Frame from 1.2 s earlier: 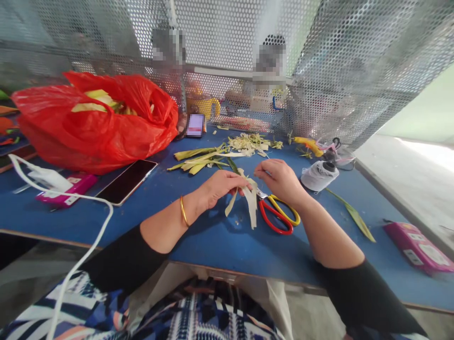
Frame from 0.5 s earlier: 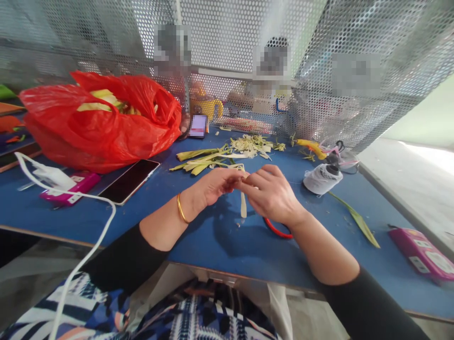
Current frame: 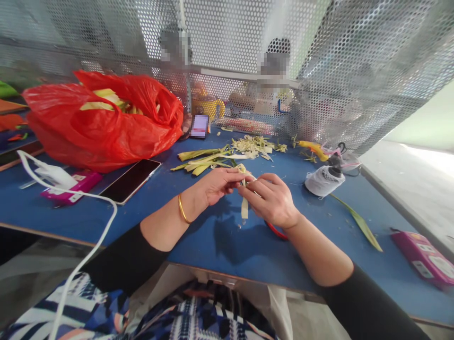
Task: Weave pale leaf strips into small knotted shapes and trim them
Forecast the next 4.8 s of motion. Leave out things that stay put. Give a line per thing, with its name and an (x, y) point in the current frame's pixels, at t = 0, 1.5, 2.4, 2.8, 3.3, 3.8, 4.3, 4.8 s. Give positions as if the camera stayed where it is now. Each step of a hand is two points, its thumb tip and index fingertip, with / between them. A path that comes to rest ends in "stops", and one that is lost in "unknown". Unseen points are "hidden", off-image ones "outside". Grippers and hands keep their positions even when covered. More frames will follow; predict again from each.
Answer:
pale woven leaf strip knot: (243, 178) (249, 185) (257, 201) (256, 203) (249, 187) (249, 181) (244, 177) (243, 174)
left hand: (253, 178)/(250, 178) (261, 178)/(253, 192) (267, 202)/(267, 216) (265, 204)/(265, 218) (257, 179)/(258, 193) (256, 179)/(259, 184) (248, 174)/(252, 170) (248, 173)/(251, 170)
right hand: (246, 191)/(238, 192) (252, 172)/(255, 180) (247, 178)/(254, 184) (248, 177)/(254, 183) (255, 166)/(257, 185) (260, 167)/(261, 177) (246, 184)/(248, 194) (255, 173)/(254, 178)

